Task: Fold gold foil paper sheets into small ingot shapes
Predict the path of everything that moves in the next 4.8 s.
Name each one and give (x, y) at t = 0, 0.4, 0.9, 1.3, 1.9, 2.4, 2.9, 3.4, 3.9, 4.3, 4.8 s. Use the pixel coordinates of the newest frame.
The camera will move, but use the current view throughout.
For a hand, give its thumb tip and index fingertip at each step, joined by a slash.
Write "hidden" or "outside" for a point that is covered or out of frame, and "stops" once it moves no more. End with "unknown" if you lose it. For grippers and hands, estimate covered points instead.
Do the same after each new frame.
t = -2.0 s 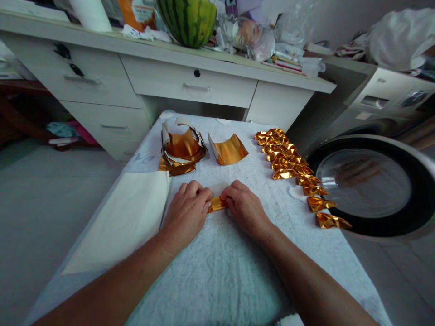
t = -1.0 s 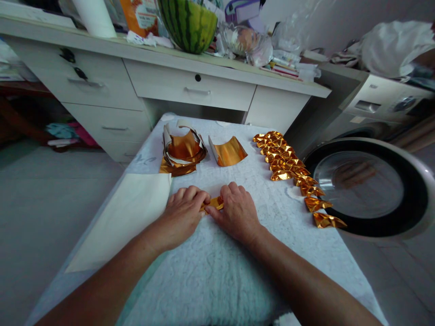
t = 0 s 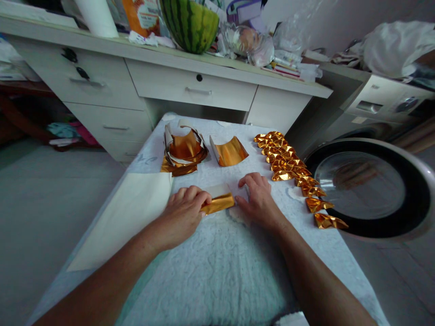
left hand: (202, 210)/(209, 207) (213, 207)/(208, 204) (202, 211)/(210, 204) (193, 215)/(211, 203) (198, 214)/(208, 201) (196, 212)/(207, 199) (196, 213)/(201, 210) (206, 218)/(204, 206) (206, 216)/(204, 206) (205, 207)/(205, 207) (205, 196)/(208, 200)
right hand: (237, 197)/(238, 187) (220, 205)/(215, 204) (222, 205)/(216, 203) (218, 206)/(216, 202) (206, 211)/(216, 202) (219, 206)/(224, 197) (236, 201)/(237, 193) (237, 209)/(230, 193) (231, 206)/(222, 201) (228, 207)/(224, 202) (236, 198)/(226, 199)

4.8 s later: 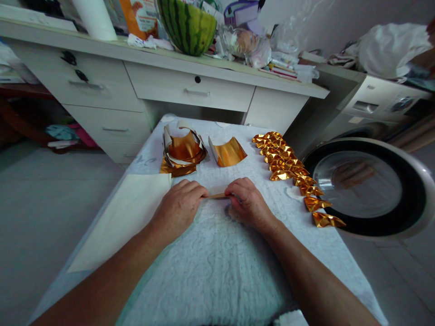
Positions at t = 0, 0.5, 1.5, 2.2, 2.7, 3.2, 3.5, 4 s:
left hand: (204, 197)/(207, 200) (195, 192)/(203, 192) (207, 206)/(214, 208) (214, 210)/(215, 210) (214, 203)/(214, 206) (213, 202)/(211, 205) (213, 202)/(212, 205) (212, 203)/(218, 202)
right hand: (235, 198)/(225, 199) (232, 199)/(224, 202) (220, 213)/(218, 215) (225, 208)/(225, 212) (225, 205)/(226, 211) stops

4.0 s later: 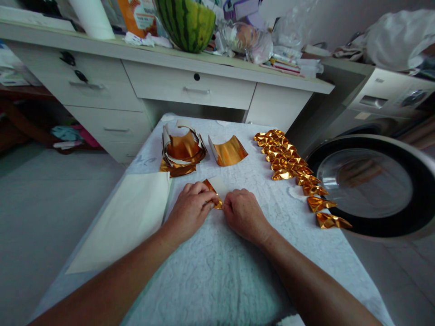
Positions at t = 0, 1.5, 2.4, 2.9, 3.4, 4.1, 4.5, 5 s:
left hand: (212, 203)/(219, 202) (211, 202)/(221, 200) (210, 202)/(221, 199) (210, 202)/(222, 200) (214, 205)/(220, 203) (212, 204)/(203, 167) (211, 200)/(206, 173) (207, 188)/(207, 193)
right hand: (226, 203)/(227, 209) (216, 203)/(219, 183) (230, 206)/(220, 180) (219, 208)/(226, 191) (221, 202)/(229, 191) (223, 206)/(222, 191) (226, 203)/(224, 195) (226, 198)/(227, 194)

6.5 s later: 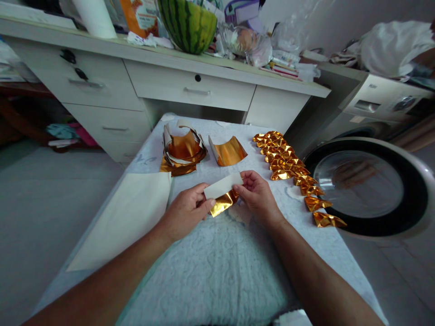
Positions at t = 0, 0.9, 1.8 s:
left hand: (216, 201)/(218, 198) (217, 202)/(216, 190) (215, 214)/(225, 204)
right hand: (233, 186)/(238, 179) (233, 186)/(237, 175) (232, 193)/(231, 186)

